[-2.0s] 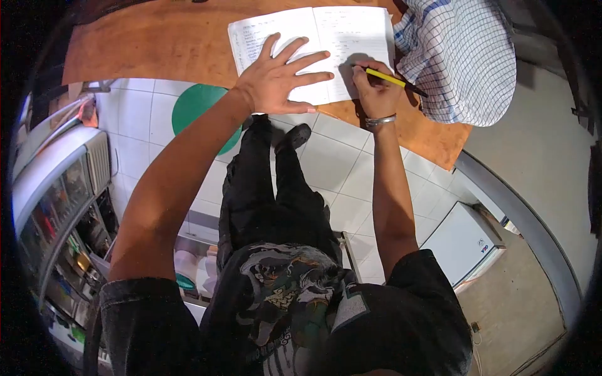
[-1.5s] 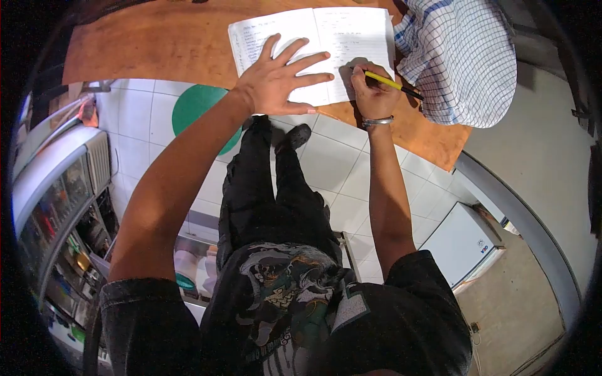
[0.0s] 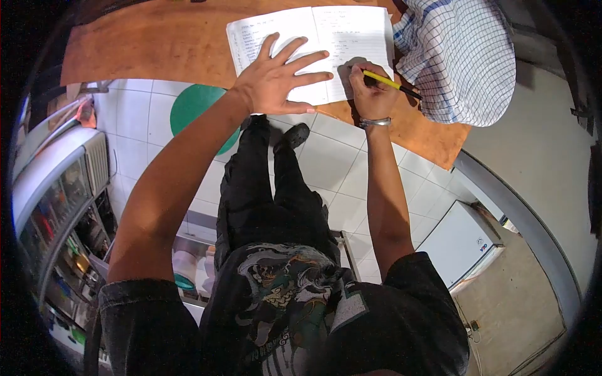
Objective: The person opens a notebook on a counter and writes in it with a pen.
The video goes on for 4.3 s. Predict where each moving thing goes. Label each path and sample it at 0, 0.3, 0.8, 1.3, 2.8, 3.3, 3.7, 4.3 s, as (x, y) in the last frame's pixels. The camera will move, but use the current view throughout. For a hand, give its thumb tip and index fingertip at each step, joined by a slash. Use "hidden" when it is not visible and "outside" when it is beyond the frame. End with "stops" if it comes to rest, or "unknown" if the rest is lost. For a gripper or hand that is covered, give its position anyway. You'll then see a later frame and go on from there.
yellow and black pen: (387, 82) (385, 81) (386, 82) (386, 82) (388, 83) (390, 85) (401, 77) (393, 84)
right hand: (354, 70)/(358, 68) (352, 69)/(356, 68) (355, 68)/(358, 68) (354, 69)/(358, 69) (357, 70)/(360, 69) (359, 70)/(363, 69) (368, 68)/(370, 68) (363, 69)/(368, 67)

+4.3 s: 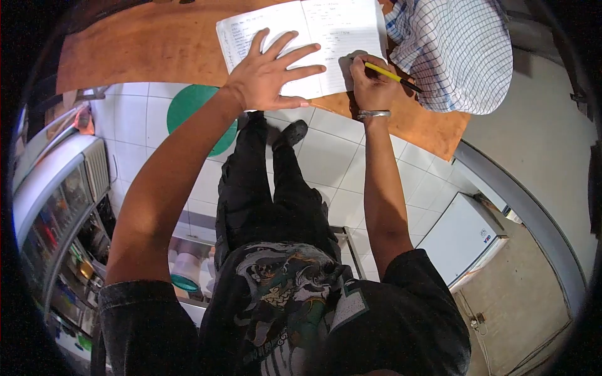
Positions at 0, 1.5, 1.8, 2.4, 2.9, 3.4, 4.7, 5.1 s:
yellow and black pen: (388, 74) (366, 85) (380, 81) (366, 82) (364, 80) (363, 80) (370, 81) (369, 81)
right hand: (356, 60)/(362, 58) (335, 72)/(342, 65) (345, 68)/(350, 66) (330, 69)/(334, 68) (328, 68)/(330, 67) (328, 68)/(332, 69) (333, 70)/(338, 68) (333, 69)/(339, 67)

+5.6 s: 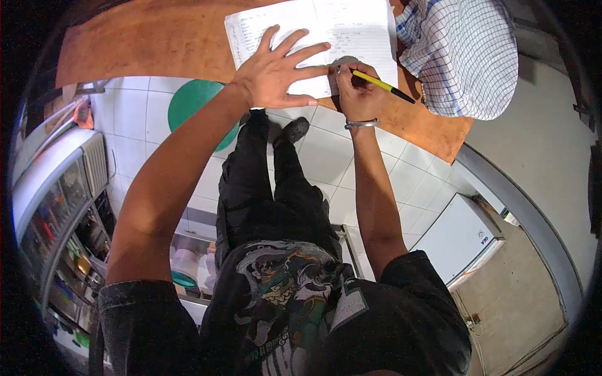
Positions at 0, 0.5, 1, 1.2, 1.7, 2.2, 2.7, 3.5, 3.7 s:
yellow and black pen: (378, 83) (377, 82) (372, 82) (372, 82) (373, 81) (376, 82) (372, 82) (394, 90) (396, 124)
right hand: (342, 69)/(348, 68) (343, 67)/(344, 66) (337, 68)/(342, 68) (337, 68)/(342, 68) (339, 68)/(342, 66) (341, 67)/(344, 66) (337, 67)/(341, 67) (356, 69)/(357, 68) (402, 98)/(403, 86)

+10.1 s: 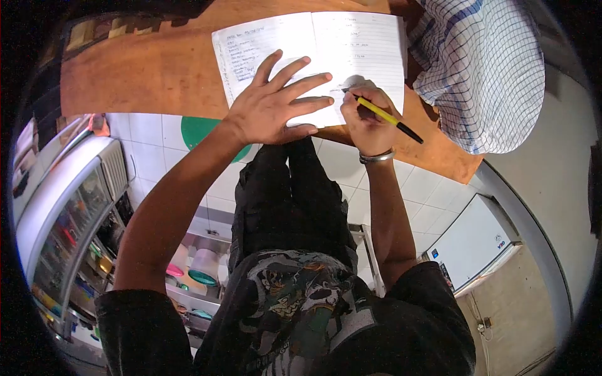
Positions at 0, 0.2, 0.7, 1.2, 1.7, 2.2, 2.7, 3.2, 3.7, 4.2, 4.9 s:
yellow and black pen: (383, 114) (383, 118) (380, 118) (384, 117) (384, 118) (385, 118) (387, 118) (387, 130) (398, 118) (372, 120) (406, 128)
right hand: (351, 95)/(357, 91) (349, 97)/(354, 92) (348, 97)/(353, 92) (349, 97)/(355, 92) (351, 96)/(356, 91) (352, 97)/(357, 92) (354, 96)/(360, 92) (367, 102)/(372, 95) (362, 99)/(370, 95) (333, 105)/(342, 97) (381, 100)/(387, 94)

